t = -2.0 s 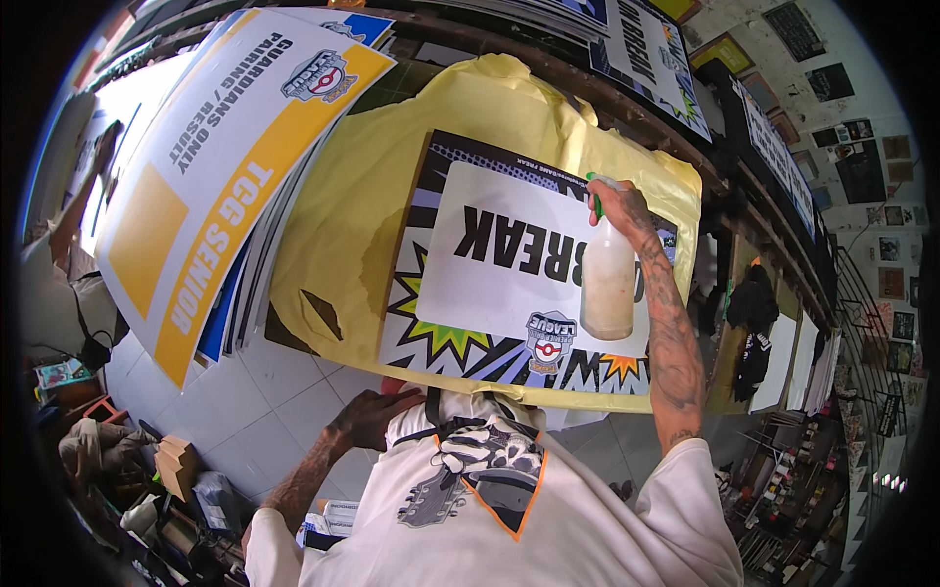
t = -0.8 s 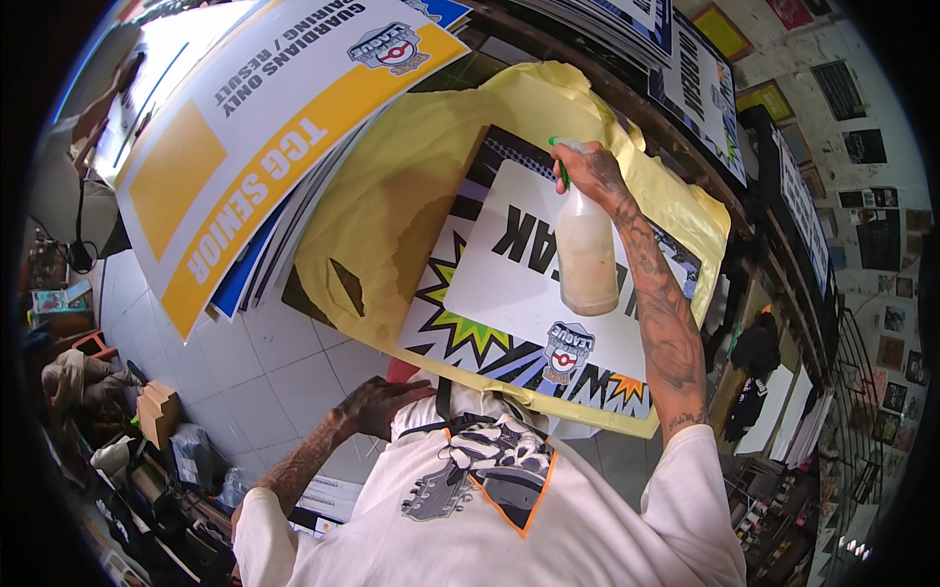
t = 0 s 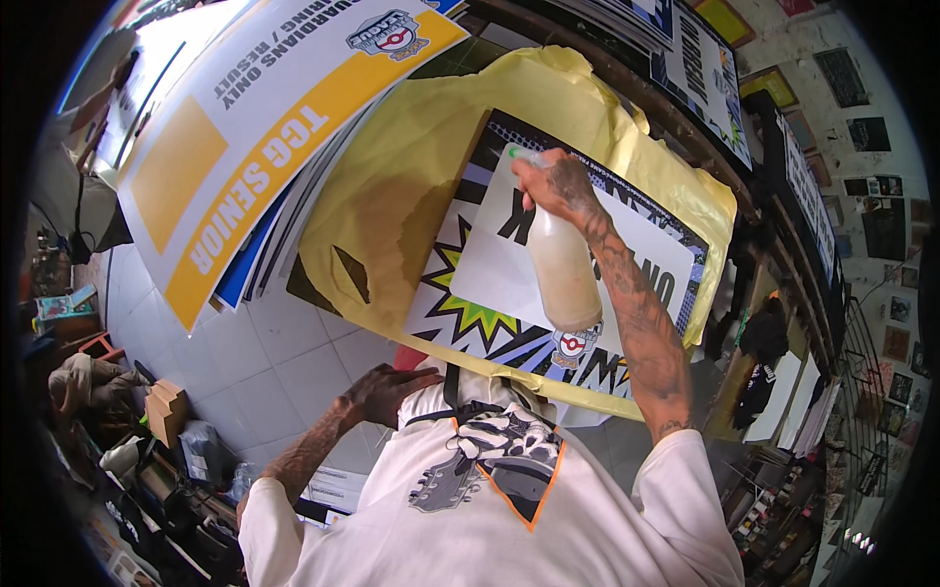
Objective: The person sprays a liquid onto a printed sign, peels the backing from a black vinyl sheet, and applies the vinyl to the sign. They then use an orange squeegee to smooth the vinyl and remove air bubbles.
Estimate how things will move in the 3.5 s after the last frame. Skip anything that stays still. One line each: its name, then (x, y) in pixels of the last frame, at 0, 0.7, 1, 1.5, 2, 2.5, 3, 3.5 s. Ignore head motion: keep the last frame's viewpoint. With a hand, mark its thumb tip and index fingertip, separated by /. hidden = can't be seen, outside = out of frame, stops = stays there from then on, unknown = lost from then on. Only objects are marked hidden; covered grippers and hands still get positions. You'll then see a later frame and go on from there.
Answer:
translucent spray bottle with green nozzle: (562, 257) (482, 308) (498, 243) (440, 313) (479, 303) (497, 285) (471, 323) (492, 258)
left hand: (410, 416)/(439, 377) (363, 389)/(389, 352) (353, 383)/(380, 346) (349, 383)/(374, 344) (331, 381)/(361, 344) stops
right hand: (516, 166)/(525, 186) (428, 241)/(439, 235) (456, 156)/(474, 157) (399, 286)/(419, 286) (441, 223)/(453, 226) (464, 210)/(469, 197) (441, 235)/(456, 243) (470, 172)/(477, 176)

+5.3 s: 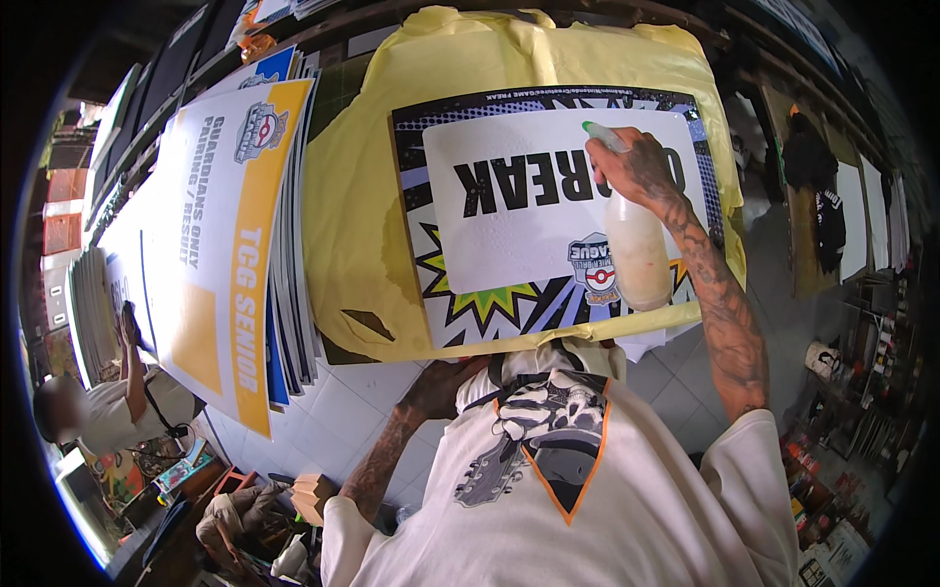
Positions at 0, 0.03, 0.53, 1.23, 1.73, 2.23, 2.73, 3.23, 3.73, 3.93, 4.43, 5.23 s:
translucent spray bottle with green nozzle: (636, 238) (639, 243) (648, 352) (657, 247) (671, 351) (674, 298) (676, 257) (677, 342) (682, 343) (684, 353) (674, 361) (733, 275)
left hand: (473, 405)/(488, 358) (473, 405)/(488, 358) (475, 408)/(487, 361) (464, 401)/(480, 356) (466, 401)/(482, 360) (462, 400)/(479, 361) (463, 397)/(479, 357) (460, 397)/(477, 359) (459, 395)/(477, 357) (462, 395)/(479, 357) (469, 401)/(484, 356) (528, 403)/(545, 365)
right hand: (588, 156)/(588, 154) (589, 165)/(591, 163) (609, 281)/(615, 272) (627, 168)/(629, 172) (651, 279)/(655, 291) (663, 221)/(662, 234) (671, 170)/(668, 186) (664, 263)/(664, 267) (674, 267)/(670, 272) (668, 281)/(668, 282) (681, 294)/(676, 304) (720, 196)/(716, 204)

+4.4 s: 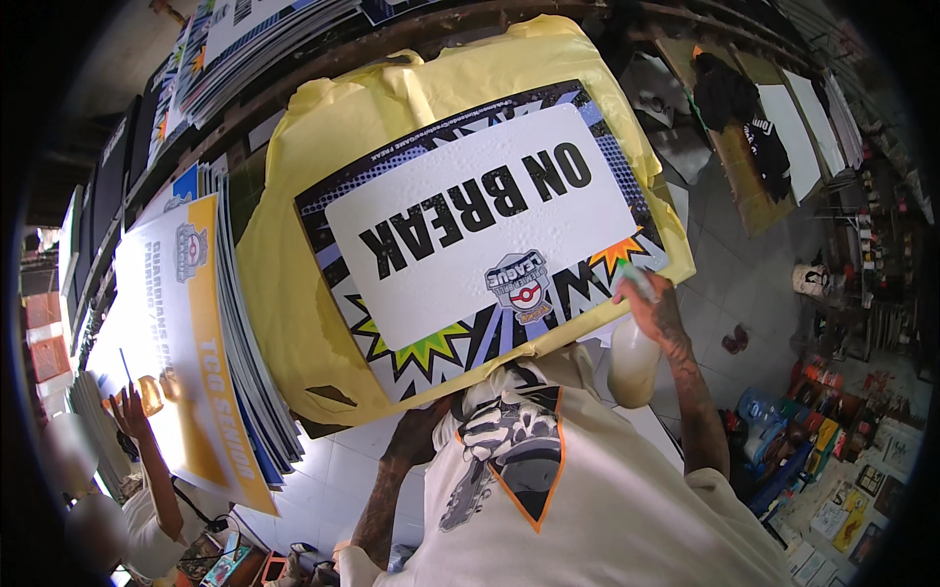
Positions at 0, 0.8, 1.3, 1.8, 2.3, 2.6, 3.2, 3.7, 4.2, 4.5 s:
translucent spray bottle with green nozzle: (634, 349) (670, 247) (640, 196) (682, 259) (672, 326) (636, 362) (628, 354) (596, 378) (693, 335) (701, 302)
left hand: (451, 437)/(452, 392) (509, 424)/(513, 385) (530, 422)/(529, 381) (533, 424)/(532, 382) (524, 423)/(528, 383) (515, 445)/(513, 410) (508, 480)/(497, 449) (501, 483)/(488, 453) (507, 453)/(494, 421) (535, 415)/(518, 382)
right hand: (622, 282)/(621, 292) (632, 172)/(632, 180) (583, 120)/(592, 128) (628, 198)/(630, 195) (634, 273)/(641, 271) (574, 342)/(580, 328) (573, 310)/(579, 299) (542, 337)/(548, 320) (670, 276)/(672, 274) (673, 246)/(669, 238)

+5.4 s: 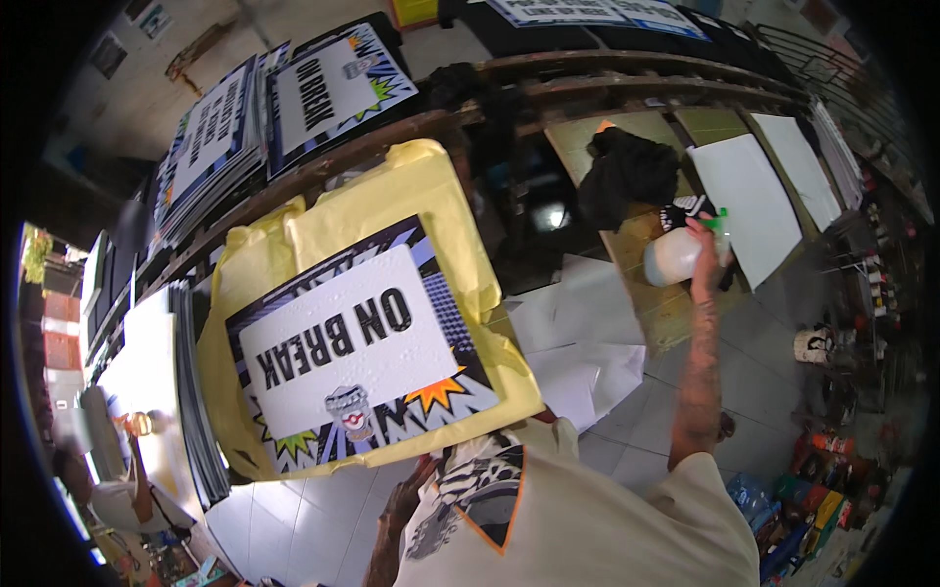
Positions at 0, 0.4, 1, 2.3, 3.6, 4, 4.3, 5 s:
translucent spray bottle with green nozzle: (680, 254) (737, 287) (680, 266) hidden (689, 249) stops
white-backed ON BREAK vinyl sheet: (335, 91) (335, 91) (335, 91) (307, 96) (303, 122) stops
left hand: (445, 497)/(433, 467) (452, 501)/(441, 466) (446, 484)/(436, 467) (411, 531)/(406, 525) (419, 521)/(417, 511) (417, 524)/(418, 511) (412, 515)/(412, 506) (400, 510)/(404, 504)
right hand: (708, 229)/(707, 215) (765, 269)/(757, 258) (714, 236)/(709, 227) (327, 144)/(316, 123) (276, 376)/(253, 343) (262, 337)/(253, 299) (326, 303)/(331, 263) (313, 311)/(317, 271)

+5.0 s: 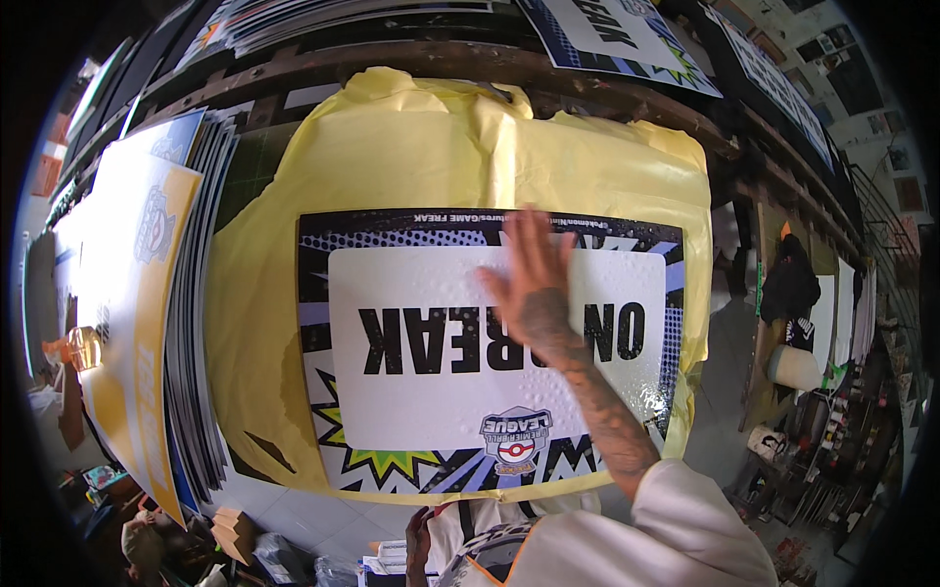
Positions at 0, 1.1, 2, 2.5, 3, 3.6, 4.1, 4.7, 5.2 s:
white-backed ON BREAK vinyl sheet: (617, 32) (617, 32) (617, 32) (617, 32) (617, 32) (617, 32) (617, 32) (617, 32) outside
left hand: (428, 512)/(429, 503) (451, 513)/(445, 502) (476, 529)/(471, 518) (466, 519)/(461, 506) (467, 514)/(463, 500) (472, 504)/(461, 489) (435, 576)/(429, 560) (479, 518)/(475, 504) (484, 533)/(478, 524)
right hand: (480, 272)/(515, 217) (375, 396)/(359, 341) (453, 527)/(439, 481) (598, 480)/(611, 435) (855, 404)/(853, 404) (783, 296)/(802, 281) (750, 257)/(755, 249) (699, 215)/(721, 187) (577, 80)/(575, 49)

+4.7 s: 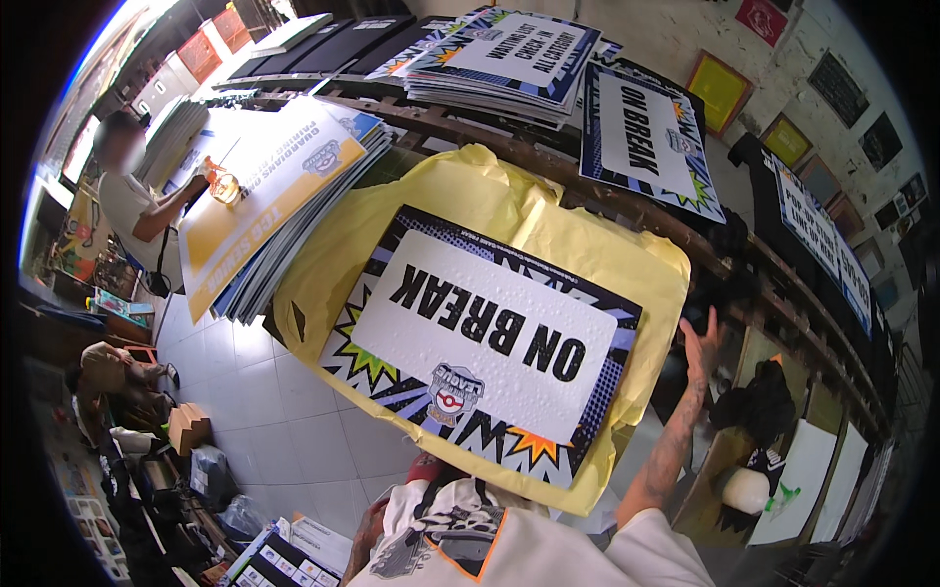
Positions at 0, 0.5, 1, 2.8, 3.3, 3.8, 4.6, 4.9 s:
white-backed ON BREAK vinyl sheet: (646, 135) (659, 135) (658, 138) hidden outside (204, 568) (286, 542) (293, 546)
left hand: (394, 492)/(399, 486) (389, 515)/(391, 511) (385, 510)/(385, 505) (444, 408)/(475, 319) (274, 480)/(281, 453) (191, 583)/(187, 575) (319, 568)/(314, 558) (326, 579)/(316, 564)
right hand: (680, 321)/(713, 306) (617, 196)/(622, 172) (607, 199)/(615, 169) unknown

